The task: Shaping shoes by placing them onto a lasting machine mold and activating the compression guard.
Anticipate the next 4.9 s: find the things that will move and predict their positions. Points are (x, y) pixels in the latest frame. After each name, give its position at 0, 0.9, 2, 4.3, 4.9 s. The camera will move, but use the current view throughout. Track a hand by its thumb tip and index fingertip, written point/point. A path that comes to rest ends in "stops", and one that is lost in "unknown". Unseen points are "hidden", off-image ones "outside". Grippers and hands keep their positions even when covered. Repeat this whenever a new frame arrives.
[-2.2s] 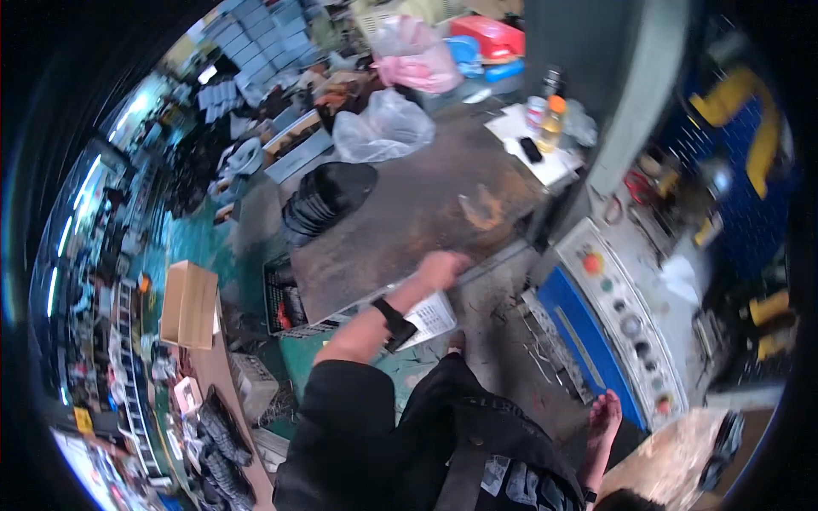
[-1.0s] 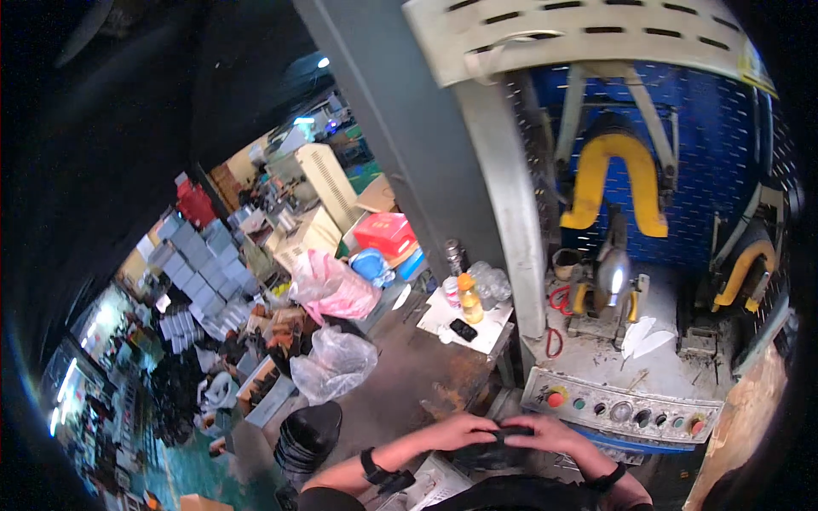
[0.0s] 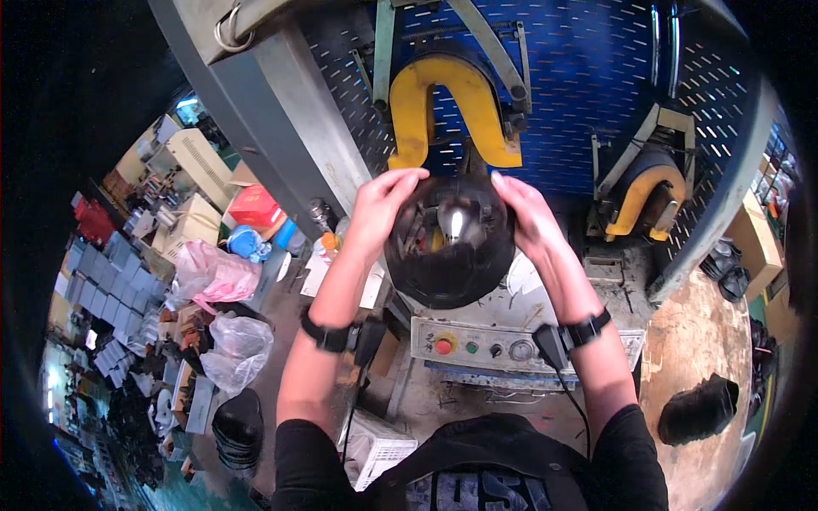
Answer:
black leather shoe upper: (449, 245) (458, 278) (507, 218) hidden hidden
left hand: (415, 176)/(425, 176) (449, 221)/(474, 211) (436, 333)/(458, 328) (719, 413)/(738, 398) (405, 429)/(408, 416)
right hand: (494, 177)/(484, 184) (509, 302)/(495, 292) (512, 243)/(516, 247) (712, 455)/(712, 451) (571, 398)/(566, 396)

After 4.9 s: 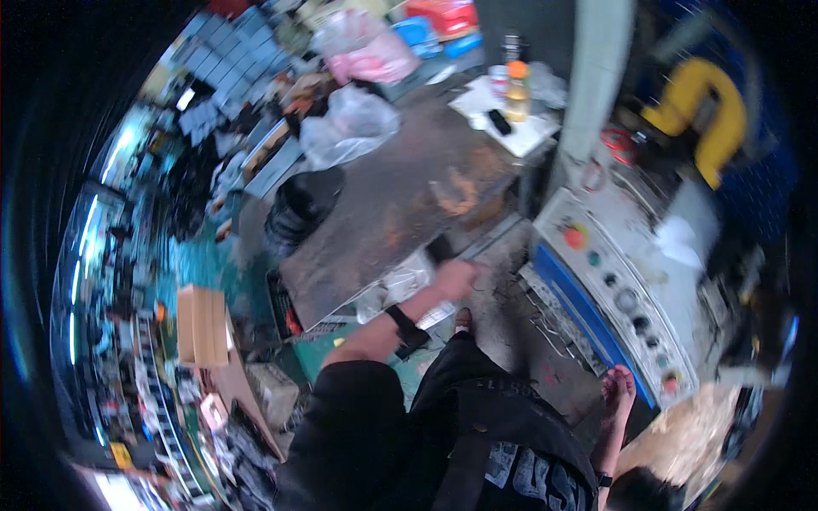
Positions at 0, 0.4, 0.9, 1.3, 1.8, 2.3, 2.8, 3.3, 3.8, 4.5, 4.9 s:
black leather shoe upper: hidden hidden hidden hidden hidden hidden hidden hidden hidden (664, 216) (644, 377)
black leather shoe upper: (311, 194) (315, 202) (386, 216) (597, 290) (739, 333) (733, 342) (726, 328) (737, 327) (754, 304) hidden hidden
left hand: (475, 283)/(486, 272) (292, 216)/(297, 211) (382, 194)/(390, 191) (613, 250)/(624, 246) (790, 263)/(790, 268) unknown
right hand: (619, 373)/(617, 368) (508, 268)/(503, 269) (470, 236)/(479, 214) (645, 317)/(639, 320) unknown

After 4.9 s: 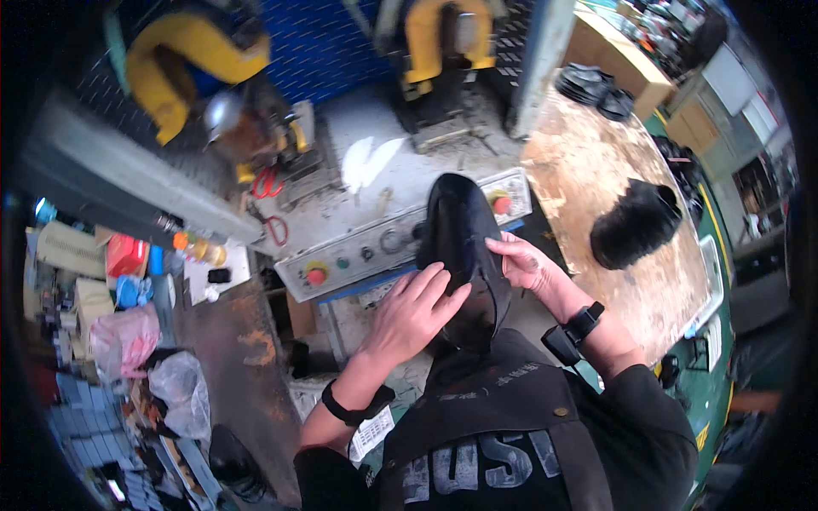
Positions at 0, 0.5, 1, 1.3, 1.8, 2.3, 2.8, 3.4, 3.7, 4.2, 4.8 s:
black leather shoe upper: (461, 259) (660, 199) (642, 216) stops
black leather shoe upper: (233, 455) hidden hidden hidden (234, 457) (244, 451) (208, 429) (360, 359) (370, 329) (310, 262) (284, 191)
left hand: (446, 311)/(461, 293) (642, 247)/(660, 234) (648, 226)/(657, 201) (483, 316)/(482, 303) (244, 473)/(239, 467) (245, 483)/(247, 484) (197, 434)/(195, 433) (346, 348)/(346, 339) (364, 350)/(365, 349) (260, 261)/(260, 256) (211, 104)/(237, 101)
right hand: (490, 241)/(471, 239) (698, 222)/(689, 210) (629, 291)/(621, 286) (558, 292)/(550, 291) (356, 345)/(356, 343) (326, 356)/(329, 356) (328, 345)/(327, 345) (362, 354)/(366, 351) (368, 323)/(370, 317) (322, 228)/(318, 221) (291, 109)/(289, 117)

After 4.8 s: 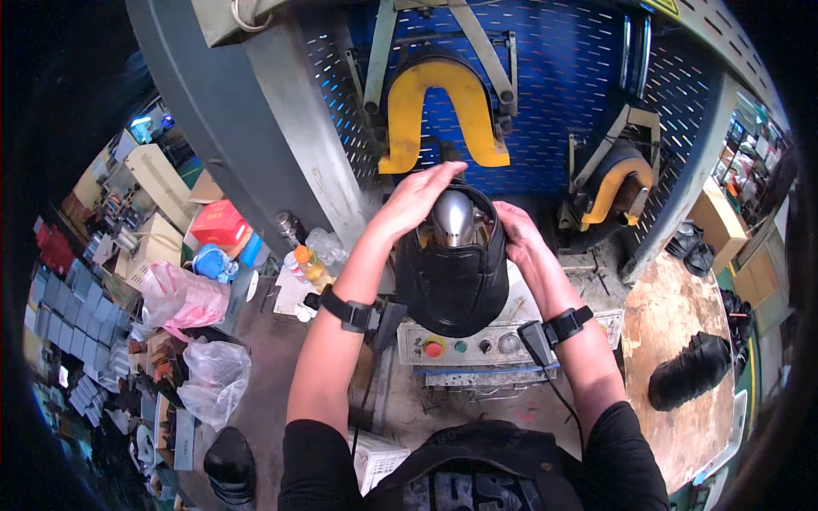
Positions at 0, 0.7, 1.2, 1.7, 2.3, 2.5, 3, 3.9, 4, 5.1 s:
black leather shoe upper: hidden hidden hidden hidden hidden hidden (635, 234) (635, 379) (628, 386) (703, 359)
black leather shoe upper: (452, 266) (455, 264) (475, 233) (521, 224) (532, 201) (513, 187) (457, 223) hidden hidden hidden
left hand: (446, 165)/(455, 171) (448, 216)/(463, 203) (452, 258)/(465, 226) (459, 348)/(466, 338) (444, 351)/(454, 347) (447, 371)/(457, 364) (449, 386)/(459, 386) (633, 387)/(652, 381) (635, 403)/(651, 398) (637, 398)/(648, 389)
right hand: (490, 200)/(485, 207) (488, 280)/(474, 273) (491, 271)/(490, 277) (503, 270)/(503, 267) (510, 249)/(509, 252) (494, 240)/(497, 244) (467, 241)/(467, 243) (660, 356)/(643, 353) (659, 362)/(641, 360) (673, 394)/(668, 390)

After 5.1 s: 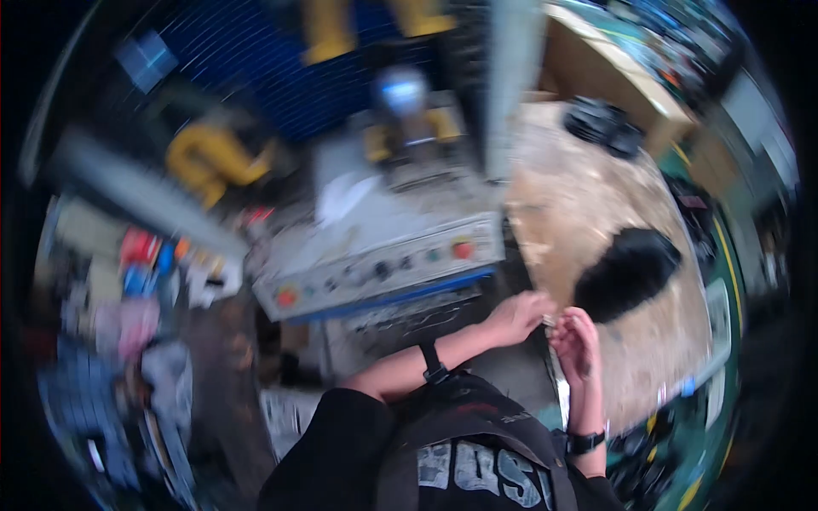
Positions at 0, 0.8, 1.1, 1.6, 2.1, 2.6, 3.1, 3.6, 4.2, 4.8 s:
black leather shoe upper: hidden (206, 451) (202, 443) (269, 364) (426, 197) (416, 173) (430, 177) (442, 154) (490, 131) (464, 114)
left hand: (538, 319)/(551, 307) (220, 474)/(214, 464) (212, 465)/(212, 461) (252, 369)/(253, 360) (381, 168)/(390, 159) (368, 47)/(390, 54) (402, 66)/(421, 69) (420, 112)/(434, 97) (343, 248)/(352, 245) (248, 199)/(241, 197)
right hand: (577, 317)/(568, 312) (110, 450)/(112, 459) (107, 427)/(108, 434) (253, 351)/(251, 321) (488, 166)/(486, 168) (448, 96)/(443, 105) (481, 209)/(457, 206) (434, 164)/(439, 158) (460, 134)/(465, 135) (438, 129)/(442, 131)

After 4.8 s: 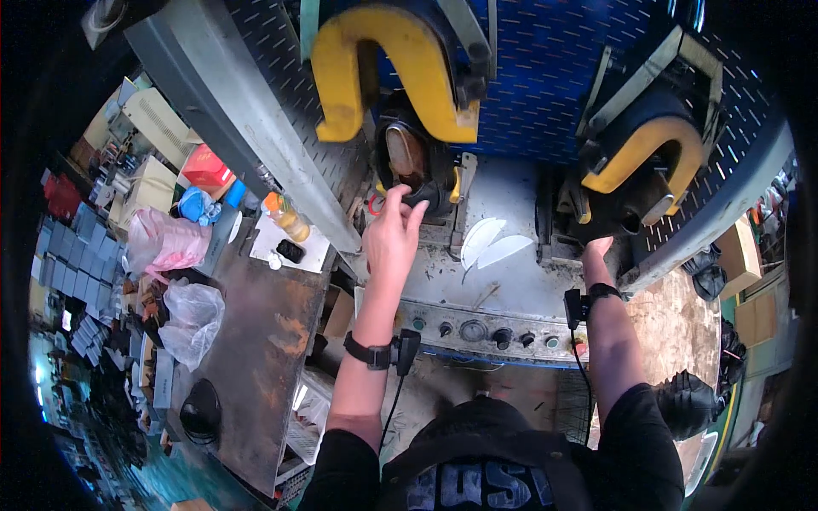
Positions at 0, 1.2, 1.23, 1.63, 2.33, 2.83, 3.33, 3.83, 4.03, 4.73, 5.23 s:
black leather shoe upper: (409, 160) (708, 416) (705, 417) (692, 412) hidden hidden (684, 404) stops
black leather shoe upper: (201, 409) (201, 409) (201, 409) (201, 409) (201, 409) (202, 402) (308, 433) (405, 224) (408, 236) (422, 231) (448, 191)
left hand: (417, 205)/(406, 195) (697, 430)/(715, 425) (699, 425)/(715, 420) (683, 411)/(701, 396) (258, 430)/(258, 423) (200, 422)/(201, 420) (295, 412)/(301, 402) (353, 137)/(383, 122) (388, 127)/(412, 128) (393, 165)/(422, 162) (383, 227)/(403, 199)
right hand: (597, 215)/(595, 216) (715, 438)/(715, 428) (709, 443)/(710, 433) (682, 492)/(679, 482) outside outside (320, 419)/(323, 410) (473, 140)/(455, 150) (464, 156)/(451, 166) (463, 249)/(441, 241) (468, 202)/(472, 195)

